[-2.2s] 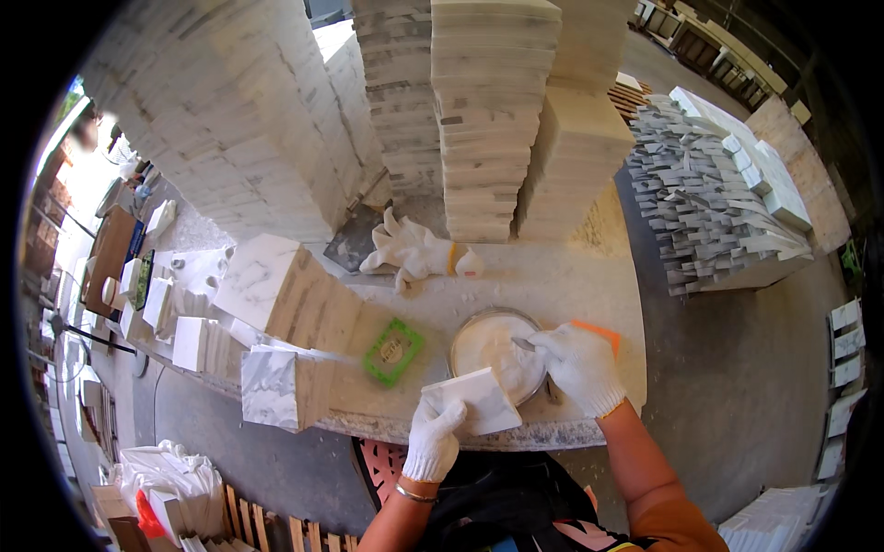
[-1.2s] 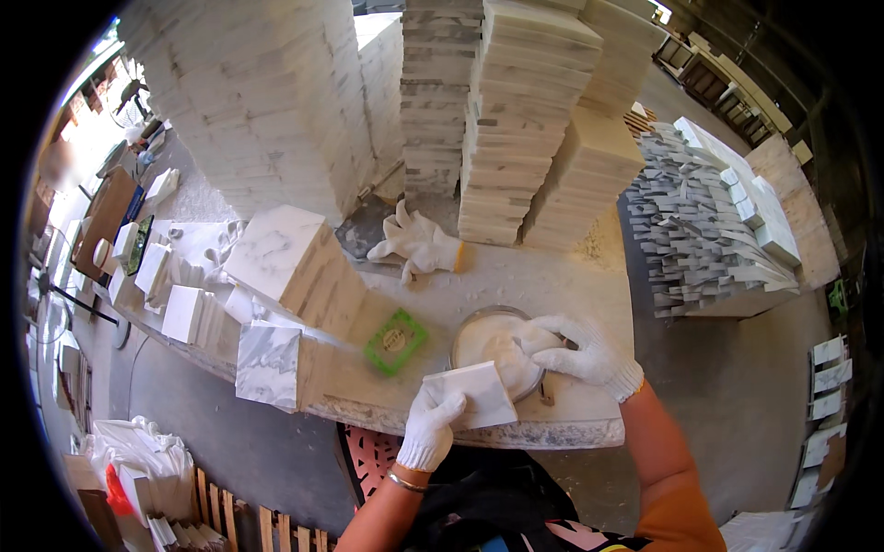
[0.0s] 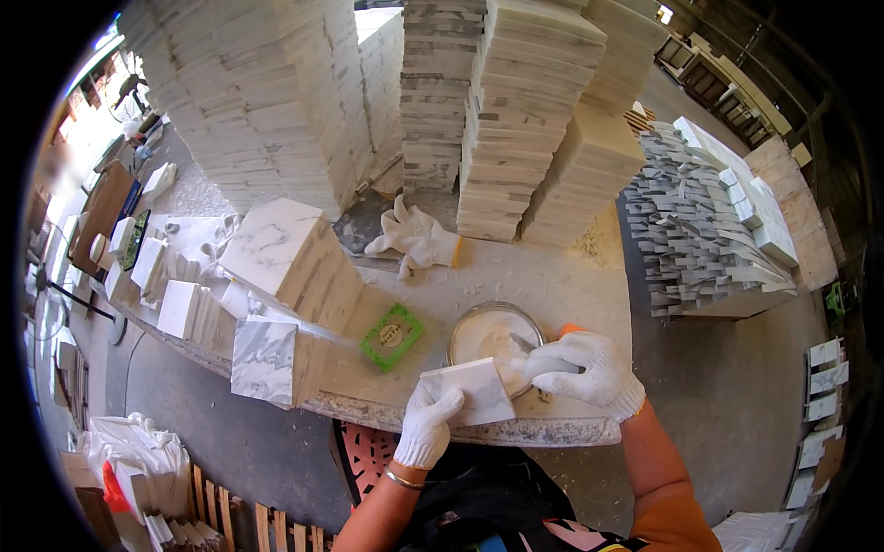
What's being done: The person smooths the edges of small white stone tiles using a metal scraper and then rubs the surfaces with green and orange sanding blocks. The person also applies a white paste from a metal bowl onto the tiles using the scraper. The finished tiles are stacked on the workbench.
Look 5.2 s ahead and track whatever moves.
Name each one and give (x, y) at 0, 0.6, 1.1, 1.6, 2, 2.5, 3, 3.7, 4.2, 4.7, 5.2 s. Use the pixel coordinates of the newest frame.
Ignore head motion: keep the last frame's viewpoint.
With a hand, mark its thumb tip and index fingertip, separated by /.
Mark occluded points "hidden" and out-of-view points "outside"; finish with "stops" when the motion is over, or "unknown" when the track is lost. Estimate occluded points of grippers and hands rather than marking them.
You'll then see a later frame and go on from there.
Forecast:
small white glue bottle: (525, 366) (523, 365) (522, 364) (524, 363) (522, 366) (543, 333) (478, 255) (489, 258) stops
right hand: (543, 384)/(533, 363) (543, 384)/(532, 362) (542, 382)/(534, 362) (543, 382)/(533, 362) (542, 386)/(532, 366) (549, 353)/(541, 328) (489, 270)/(486, 254) (533, 370)/(536, 355) (536, 354)/(532, 347) (543, 373)/(539, 358) (545, 375)/(542, 361)

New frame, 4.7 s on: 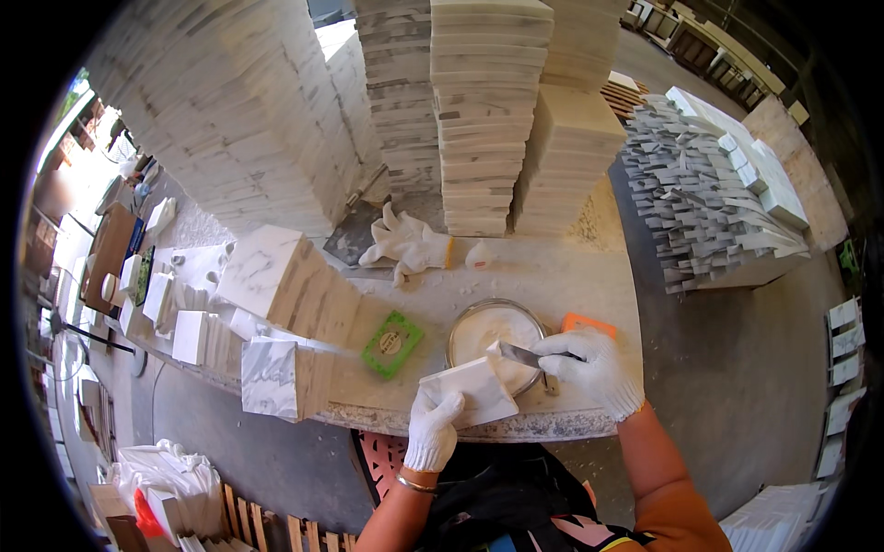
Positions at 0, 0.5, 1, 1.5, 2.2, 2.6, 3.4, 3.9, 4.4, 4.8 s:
flat metal scraper: (525, 357) (524, 360) (520, 358) (536, 334) stops
small white glue bottle: (478, 257) (478, 257) (478, 257) (478, 257) (477, 254) (525, 347) (516, 359) stops
right hand: (545, 367)/(540, 352) (545, 370)/(540, 355) (545, 370)/(541, 357) (550, 340)/(546, 330) (482, 269)/(481, 257) (536, 363)/(530, 335) (538, 378)/(530, 356) stops

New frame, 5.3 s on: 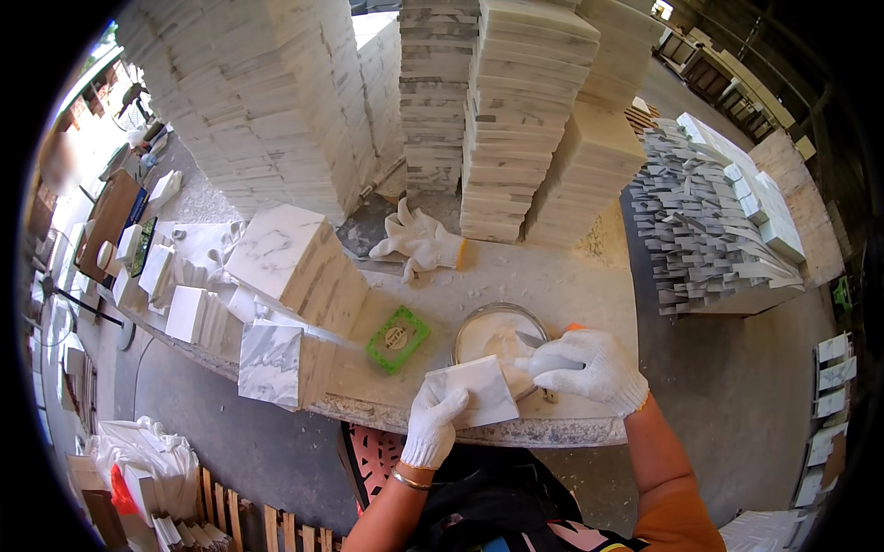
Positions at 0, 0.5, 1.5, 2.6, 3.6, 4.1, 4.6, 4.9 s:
small white marble tile: (472, 392) (472, 392) (471, 393) (469, 393) (483, 356) (558, 428) (599, 403) (611, 399)
flat metal scraper: (533, 344) (533, 344) (533, 344) (537, 356) (546, 365) (618, 400) (646, 409) (634, 401)
small white glue bottle: (525, 364) (524, 360) (488, 260) stops
left hand: (464, 392)/(458, 368) (464, 393)/(460, 369) (463, 392)/(456, 371) (464, 394)/(454, 373) (476, 372)/(467, 345) (556, 413)/(557, 400) (607, 392)/(603, 367) (608, 418)/(623, 371)
right hand: (543, 385)/(536, 364) (542, 379)/(532, 357) (493, 276)/(490, 260) (552, 362)/(545, 350) (560, 379)/(555, 358) (623, 410)/(627, 395) (648, 423)/(647, 417) (641, 414)/(639, 399)

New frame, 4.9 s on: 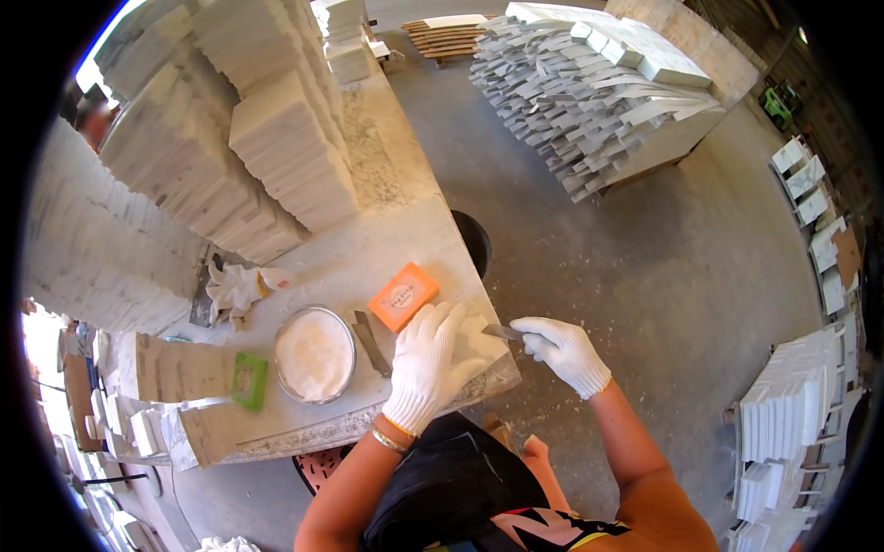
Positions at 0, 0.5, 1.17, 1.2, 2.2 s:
left hand: (478, 366)/(463, 310) (465, 380)/(453, 324) stops
right hand: (529, 342)/(518, 325) (515, 348)/(505, 335) (507, 358)/(498, 336) stops

